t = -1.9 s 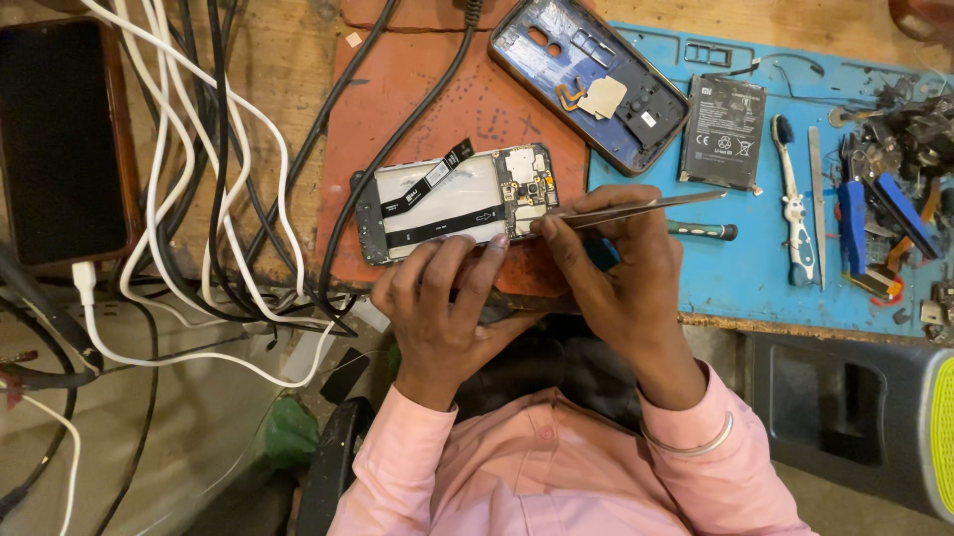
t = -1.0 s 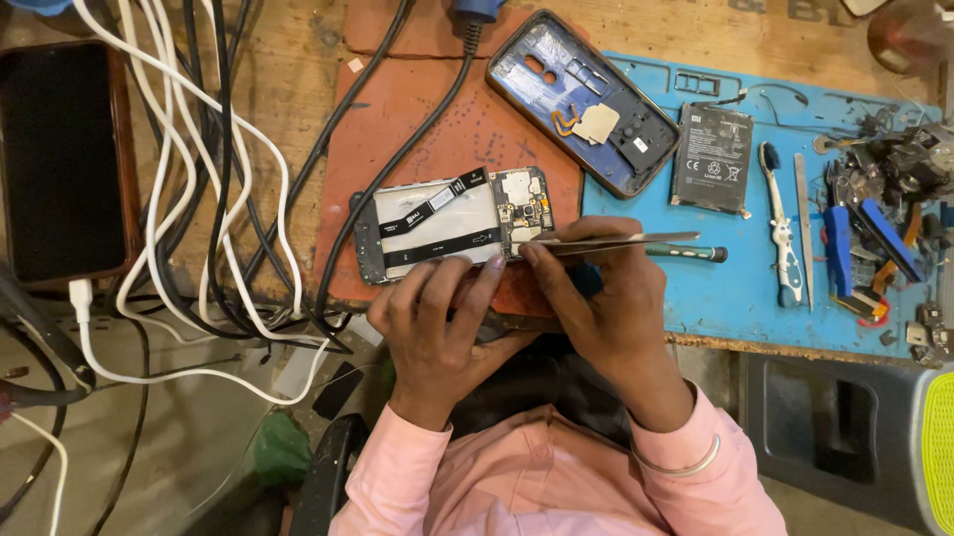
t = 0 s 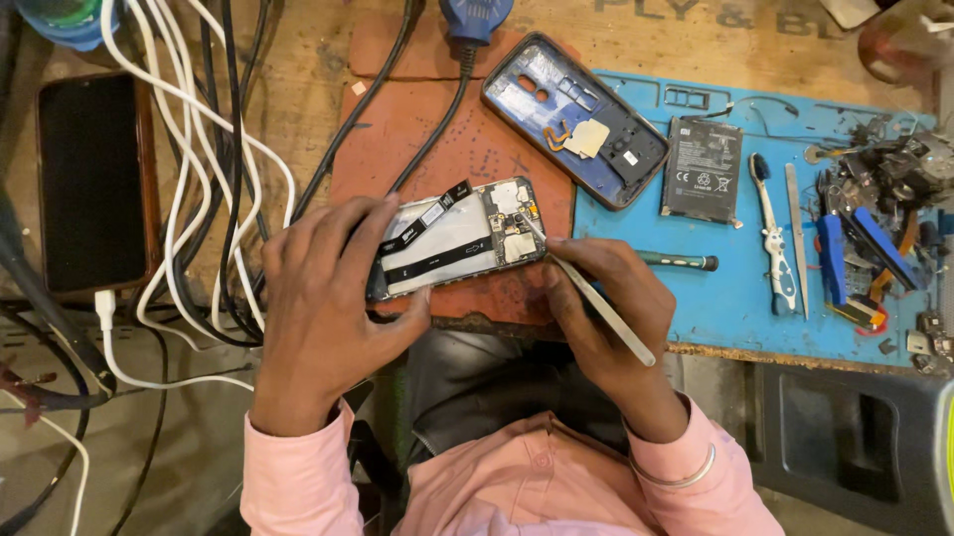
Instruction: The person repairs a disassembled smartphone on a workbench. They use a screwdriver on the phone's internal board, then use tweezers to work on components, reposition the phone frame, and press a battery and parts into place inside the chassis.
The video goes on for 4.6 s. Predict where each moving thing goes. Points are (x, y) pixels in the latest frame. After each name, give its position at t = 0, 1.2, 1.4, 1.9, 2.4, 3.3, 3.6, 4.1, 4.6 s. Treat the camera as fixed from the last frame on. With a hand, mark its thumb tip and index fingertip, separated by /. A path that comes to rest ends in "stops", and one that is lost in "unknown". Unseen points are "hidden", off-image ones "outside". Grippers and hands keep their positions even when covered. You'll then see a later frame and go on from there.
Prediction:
opened smartphone chassis: (447, 238) (458, 243) (463, 242) (464, 240) (466, 240) stops
metal tweezers: (593, 298) (592, 272) (616, 238) (601, 228) (593, 240) (593, 334) (597, 354) (606, 349) (606, 329)
left hand: (421, 291)/(386, 188) (490, 352)/(393, 226) (510, 346)/(405, 225) (497, 345)/(409, 240) (499, 343)/(412, 239) stops
right hand: (553, 271)/(559, 243) (551, 259)/(556, 235) (564, 233)/(565, 214) (547, 222)/(556, 207) (541, 231)/(549, 214) (542, 320)/(546, 301) (539, 336)/(547, 320) (545, 331)/(555, 318) (535, 321)/(543, 303)

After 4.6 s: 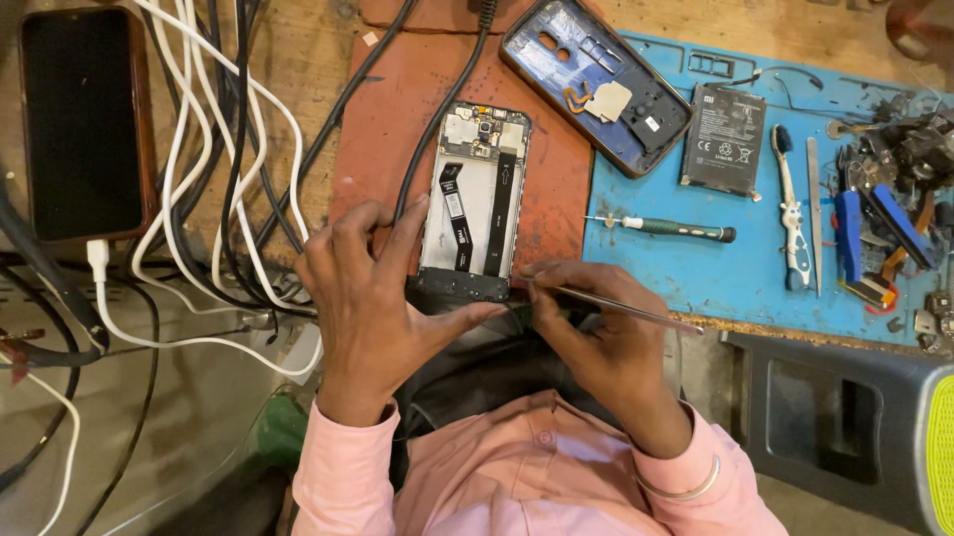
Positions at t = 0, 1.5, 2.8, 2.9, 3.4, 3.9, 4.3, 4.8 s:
metal tweezers: (611, 305) (621, 258) (624, 152) (629, 154) (588, 222) (591, 322) (592, 356) (640, 280)
left hand: (502, 309)/(416, 202) (509, 284)/(419, 208) (513, 280)/(424, 205) (522, 288)/(422, 206) (539, 298)/(423, 205) (536, 291)/(426, 211) (532, 293)/(424, 209) (541, 289)/(425, 210)
right hand: (539, 295)/(549, 277) (538, 269)/(554, 250) (549, 161)/(589, 142) (551, 162)/(592, 145) (537, 189)/(569, 181) (537, 285)/(546, 254) (544, 315)/(550, 287) (568, 281)/(595, 258)

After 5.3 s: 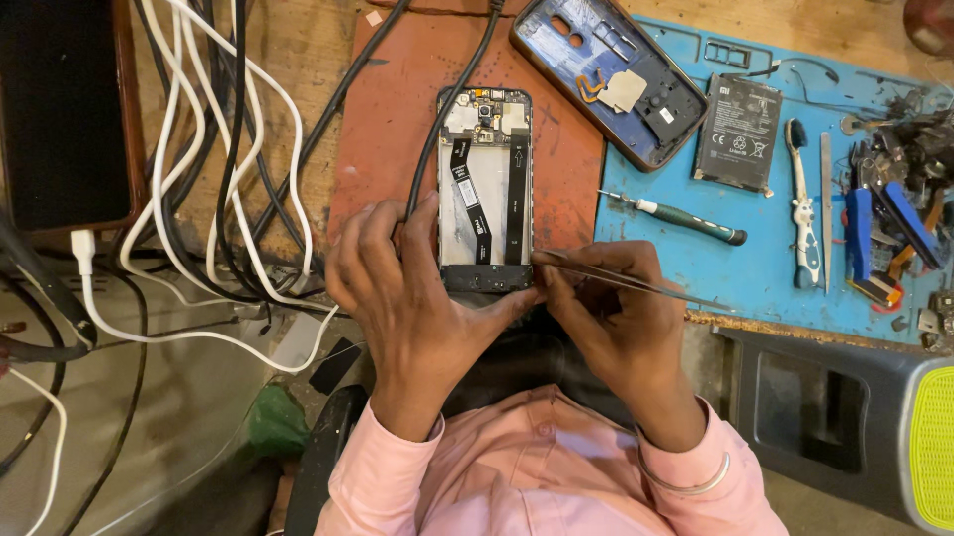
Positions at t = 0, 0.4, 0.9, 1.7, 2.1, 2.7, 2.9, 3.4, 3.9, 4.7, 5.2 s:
metal tweezers: (630, 281) (643, 268) (625, 283) (604, 212) stops
black phone battery: (736, 134) (736, 134) (736, 134) (736, 134) (736, 134) (730, 123) (764, 114) (753, 171) (648, 223) (524, 298) (505, 310)
left hand: (542, 283)/(426, 199) (541, 285)/(427, 202) (534, 282)/(425, 200) (501, 298)/(443, 208) (524, 286)/(462, 214) (519, 289)/(435, 194) (515, 287)/(429, 191) (514, 301)/(435, 198) (496, 291)/(454, 246) (507, 325)/(491, 298) (493, 334)/(482, 313)
right hand: (555, 277)/(586, 259) (562, 267)/(593, 245) (550, 273)/(583, 252) (606, 251)/(621, 238) (713, 187)/(750, 182) (721, 129)/(759, 110) (774, 120)/(787, 102) (736, 180)/(748, 159) (639, 248)/(647, 205) (557, 324)/(552, 282) (545, 334)/(538, 293)

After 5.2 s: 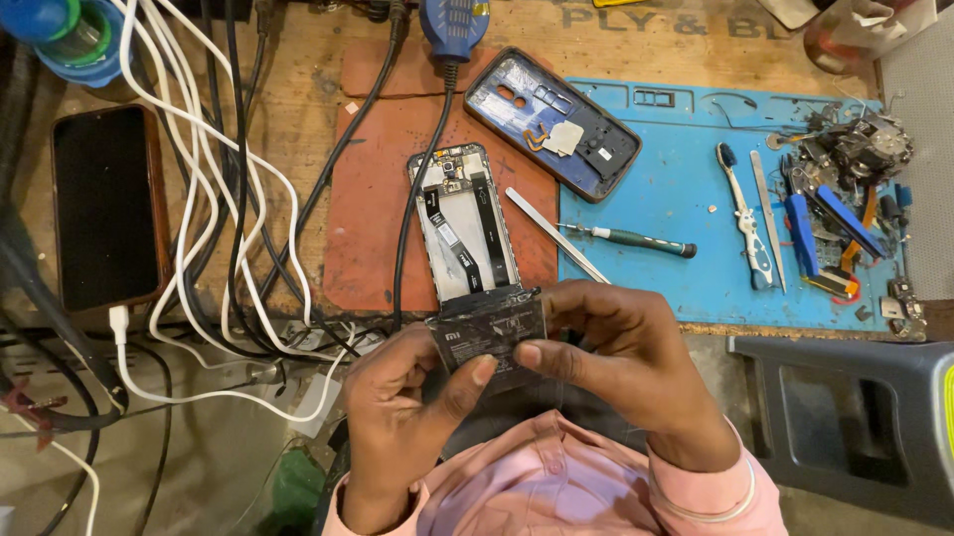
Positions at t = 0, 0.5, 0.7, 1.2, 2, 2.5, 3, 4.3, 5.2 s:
black phone battery: (489, 337) (560, 183) (512, 194) (503, 204) (651, 186) (588, 199) (521, 185) (470, 234) (470, 237)
left hand: (487, 364)/(475, 346) (486, 325)/(428, 265) (478, 321)/(410, 259) (494, 322)/(429, 253) (501, 332)/(429, 277) (491, 337)/(436, 284) (488, 329)/(463, 283) (489, 324)/(427, 259) (489, 324)/(437, 260)
right hand: (536, 359)/(525, 322) (590, 199)/(608, 153) (542, 203)/(554, 152) (535, 203)/(533, 156) (687, 216)/(737, 169) (619, 233)/(678, 164) (552, 207)/(575, 143) (509, 225)/(494, 173) (513, 203)/(503, 165)

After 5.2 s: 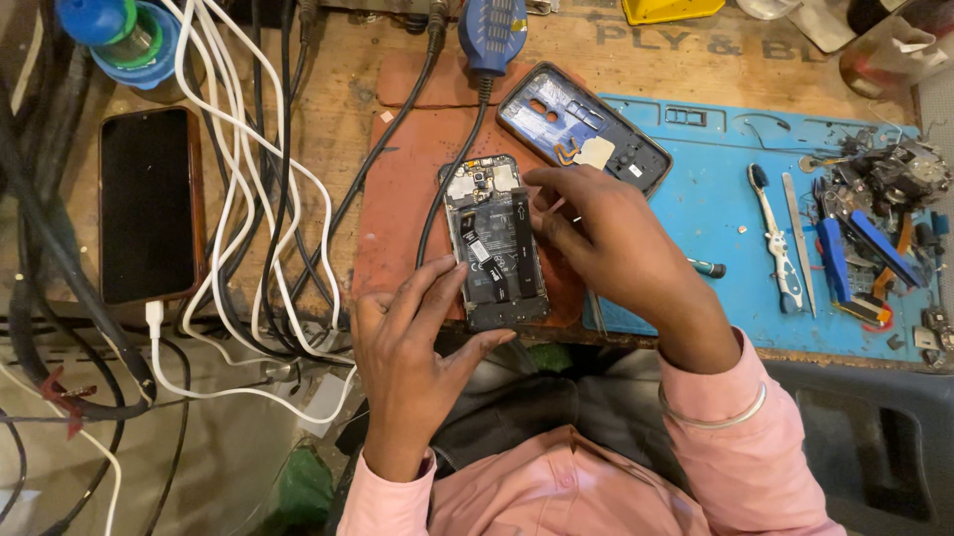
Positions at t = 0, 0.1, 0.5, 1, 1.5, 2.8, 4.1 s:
opened smartphone chassis: (493, 243) (494, 241) (493, 242) (496, 242) (490, 244) (493, 256) (505, 262)
left hand: (507, 334)/(458, 268) (507, 334)/(458, 268) (507, 333)/(461, 269) (522, 335)/(465, 260) (522, 328)/(446, 249) (531, 355)/(436, 234) (506, 317)/(444, 215)
right hand: (537, 215)/(528, 177) (552, 201)/(541, 165) (565, 204)/(562, 167) (532, 193)/(519, 172) (579, 159)/(580, 134) (523, 338)/(564, 257) (559, 298)/(555, 224)

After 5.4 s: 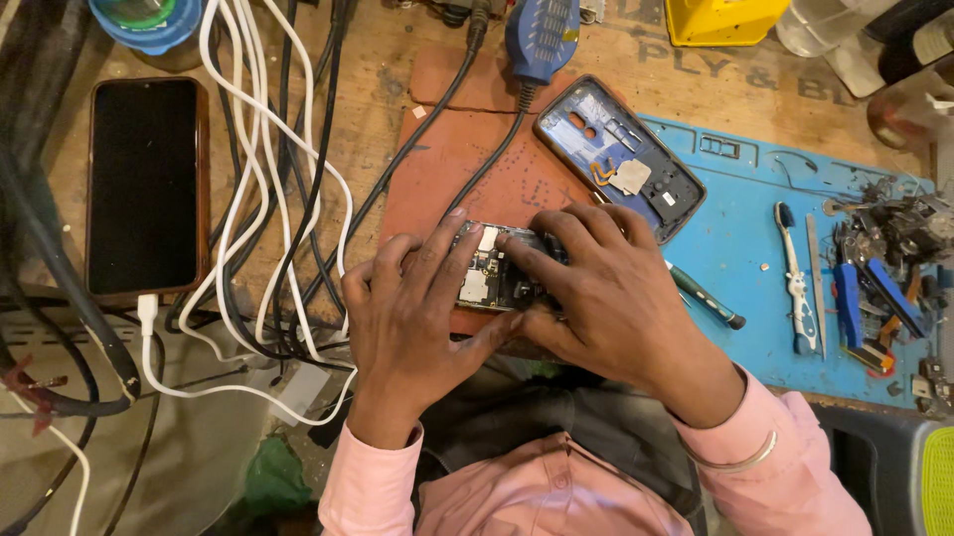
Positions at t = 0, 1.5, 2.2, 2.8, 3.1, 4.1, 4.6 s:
left hand: (517, 317)/(472, 226) (511, 317)/(502, 277) (492, 312)/(478, 274) (488, 311)/(470, 273) (487, 318)/(473, 277) (515, 318)/(474, 257) (531, 312)/(475, 254)
right hand: (522, 313)/(509, 237) (543, 297)/(506, 244) (499, 324)/(497, 247) (501, 317)/(499, 251) (499, 323)/(500, 255) (604, 328)/(697, 270) (644, 299)/(707, 250)

